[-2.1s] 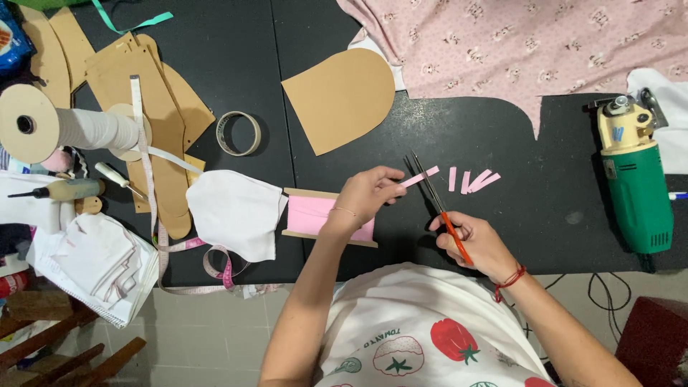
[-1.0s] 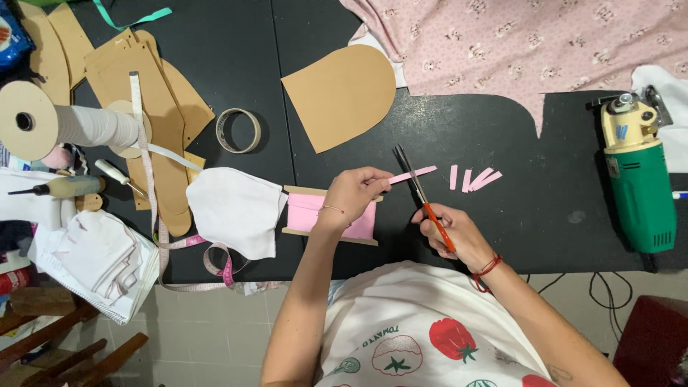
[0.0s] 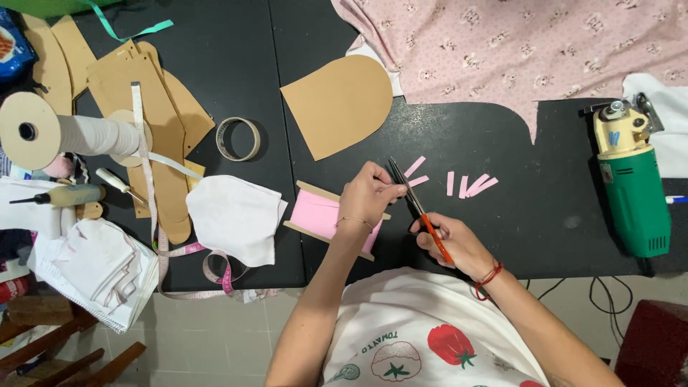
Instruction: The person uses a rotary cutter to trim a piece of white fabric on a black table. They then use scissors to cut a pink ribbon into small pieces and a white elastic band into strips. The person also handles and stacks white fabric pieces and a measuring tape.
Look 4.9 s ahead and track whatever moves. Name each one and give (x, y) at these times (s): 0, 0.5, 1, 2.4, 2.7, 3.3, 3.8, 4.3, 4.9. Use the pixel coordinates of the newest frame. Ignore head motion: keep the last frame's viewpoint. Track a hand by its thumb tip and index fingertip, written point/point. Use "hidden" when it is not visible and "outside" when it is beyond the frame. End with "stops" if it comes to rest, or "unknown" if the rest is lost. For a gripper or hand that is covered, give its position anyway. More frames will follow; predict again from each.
orange-handled scissors: (423, 214) (423, 209) (425, 206) (424, 217) (408, 213) (478, 228) (545, 215) (520, 231) (520, 231)
card of pink ribbon: (331, 219) (333, 218) (335, 221) (347, 225) stops
bunch of pink ribbon pieces: (414, 167) (414, 167) (414, 167) (414, 167) (414, 167) (414, 167) (406, 159) (401, 172) (454, 152)
left hand: (403, 191)/(389, 186) (406, 184)/(388, 177) (375, 188)/(377, 187) (373, 187)/(372, 178) (385, 192)/(374, 183) (380, 174)/(376, 162) (412, 167)/(397, 156) (344, 212)/(342, 198) (73, 295)/(65, 295)
right hand: (412, 234)/(414, 232) (411, 225)/(415, 224) (412, 226)/(418, 222) (419, 237)/(417, 236) (400, 234)/(402, 234) (474, 259)/(476, 239) (541, 248)/(554, 224) (407, 175)/(400, 158) (447, 152)/(450, 150)

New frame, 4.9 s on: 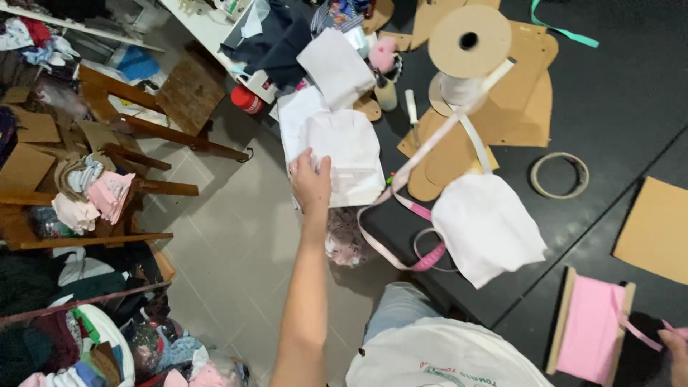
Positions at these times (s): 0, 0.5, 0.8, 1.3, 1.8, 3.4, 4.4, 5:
bunch of pink ribbon pieces: (672, 333) (625, 320) (611, 325) (626, 347) (539, 263) hidden hidden hidden
bunch of pink ribbon pieces: outside outside outside outside outside outside (650, 324) (673, 343)
stack of rounded white fabric pieces: (342, 156) (343, 145) (514, 238) (511, 244) (493, 229) (609, 216) stops
stack of rounded white fabric pieces: hidden hidden (331, 148) (331, 148) (331, 148) (331, 148) (351, 135) (501, 232)
left hand: (326, 162)/(314, 154) (347, 155)/(331, 157) (481, 228)/(474, 199) (508, 279)/(506, 278) (442, 195)/(446, 178) (477, 215)/(482, 202) (332, 141)/(325, 125) (468, 232)/(477, 220)
right hand: (659, 325)/(662, 326) (607, 321)/(619, 325) (594, 336)/(600, 341) (613, 344)/(622, 346) (522, 270)/(544, 260) outside (636, 320)/(644, 324) (660, 338)/(663, 343)

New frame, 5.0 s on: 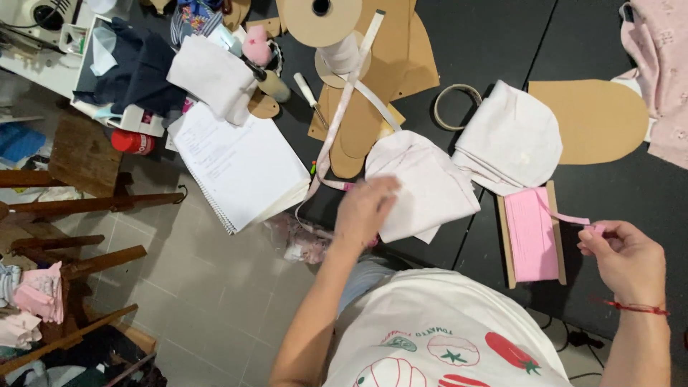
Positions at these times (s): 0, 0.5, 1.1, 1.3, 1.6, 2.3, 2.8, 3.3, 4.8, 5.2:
card of pink ribbon: (531, 234) (531, 234) (531, 234) (531, 234) (531, 234) (531, 234) (531, 234) (531, 234) (673, 267) (677, 263)
bunch of pink ribbon pieces: (595, 229) (550, 213) (473, 181) (479, 173) (431, 204) hidden hidden hidden hidden hidden
stack of rounded white fabric pieces: (425, 188) (429, 191) (426, 185) (424, 183) (424, 199) (429, 175) (513, 138) (507, 148) (507, 148) (515, 152)
rounded white fabric pieces: (423, 232) (423, 232) (423, 232) (423, 232) (423, 232) (423, 232) (423, 232) (421, 187) (557, 143) (531, 146)
left hand: (395, 200)/(398, 185) (412, 185)/(407, 184) (394, 181)/(384, 175) (419, 221)/(426, 215) (439, 250)/(437, 242) (422, 207)/(438, 190) (420, 162)/(415, 141) (396, 170)/(378, 160) (562, 156)/(541, 126) (526, 143)/(487, 134)
right hand: (584, 229)/(587, 233) (539, 216)/(545, 217) (474, 186)/(481, 187) (477, 180)/(481, 180) (432, 209)/(424, 196) (504, 196)/(449, 216) (525, 148)/(542, 138) (555, 193)/(585, 183) (655, 272)/(674, 268) (661, 265)/(677, 262)

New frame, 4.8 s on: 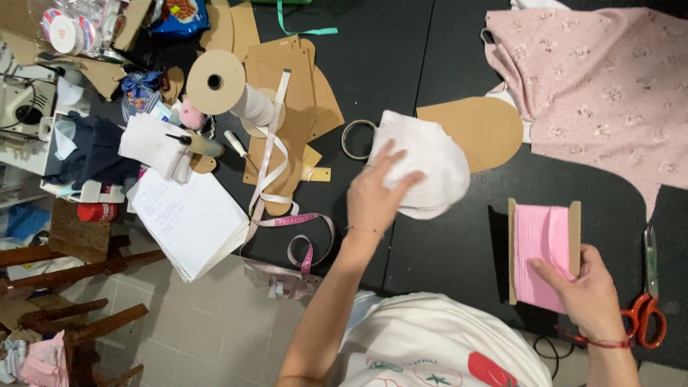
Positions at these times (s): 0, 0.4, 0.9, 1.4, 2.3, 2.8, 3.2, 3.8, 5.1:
card of pink ribbon: (543, 256) (547, 252) (420, 115) outside hidden hidden hidden hidden hidden
stack of rounded white fabric pieces: (421, 172) (420, 170) (360, 189) (348, 185) stops
rounded white fabric pieces: (421, 161) (420, 165) (356, 186) (348, 184) stops
folded rectangular white fabric: (156, 146) (156, 146) (156, 146) (156, 146) (159, 170) (467, 212) (505, 179) stops
pink and white measuring tape: (258, 210) (258, 210) (258, 210) (258, 210) (258, 210) (258, 210) (258, 210) (258, 210) (385, 243)
left hand: (414, 174)/(397, 151) (400, 165)/(378, 161) (312, 192)/(300, 177) (185, 225)/(186, 215) (168, 217)/(155, 195) (274, 176)/(269, 168) (325, 172)/(331, 178) (350, 209)/(355, 211) (513, 279)/(510, 278)
right hand: (536, 263)/(560, 256) (540, 255)/(562, 250) (426, 123)/(443, 111) outside (334, 206)/(311, 214) (472, 220)/(482, 208) (404, 217)/(417, 186) (434, 270)/(421, 278) (529, 246)/(529, 238)

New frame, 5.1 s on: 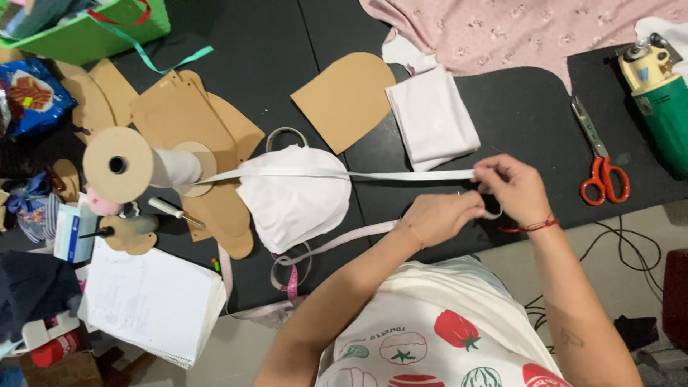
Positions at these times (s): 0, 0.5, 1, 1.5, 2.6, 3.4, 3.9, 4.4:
orange-handled scissors: (598, 157) (598, 157) (598, 157) (598, 157) (598, 157) (598, 157) (591, 157) (534, 201)
pink and white measuring tape: (349, 236) (369, 233) (388, 214) stops
left hand: (478, 210)/(476, 209) (419, 211)/(410, 212) (430, 188)/(416, 179) (449, 209)/(438, 207) (413, 217)/(408, 219) (390, 219)/(393, 226) (392, 221)/(393, 219) (411, 185)/(415, 185)
right hand: (479, 170)/(476, 163) (533, 177)/(540, 173) (480, 183)/(468, 173) (536, 189)/(536, 189) (547, 167)/(552, 167) (549, 167)/(553, 167) (584, 195)/(602, 168) (549, 220)/(530, 217)

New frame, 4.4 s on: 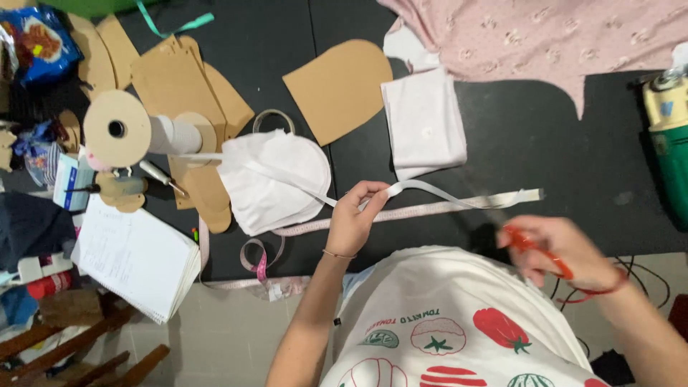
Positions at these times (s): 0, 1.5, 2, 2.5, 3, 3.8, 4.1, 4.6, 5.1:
orange-handled scissors: (511, 231) (527, 195) (599, 179) (578, 177) (504, 227) (419, 221) (552, 168) (594, 164) (594, 164)
folded rectangular white fabric: (424, 123) (424, 123) (424, 123) (424, 123) (424, 123) (424, 123) (424, 123) (424, 123) (431, 139)
white elastic strip: hidden (425, 177) (425, 177) (425, 177) (425, 177) (425, 177) (425, 177) (437, 186) (456, 186)
white elastic strip: hidden hidden hidden hidden hidden (444, 201) (444, 201) (442, 195) (458, 200)
left hand: (385, 192)/(390, 192) (467, 228)/(456, 217) (391, 223)/(386, 224) (371, 222)/(367, 226) (369, 207)/(372, 215) (367, 198)/(351, 200) (404, 191)/(402, 173) (422, 169)/(424, 168) (442, 102)/(442, 103)
right hand: (524, 254)/(507, 246) (483, 225)/(500, 208) (556, 196)/(581, 194) (549, 194)/(571, 188) (493, 242)/(497, 227) (421, 251)/(424, 242) (541, 208)/(551, 183) (449, 210)/(458, 182) (487, 212)/(482, 211)

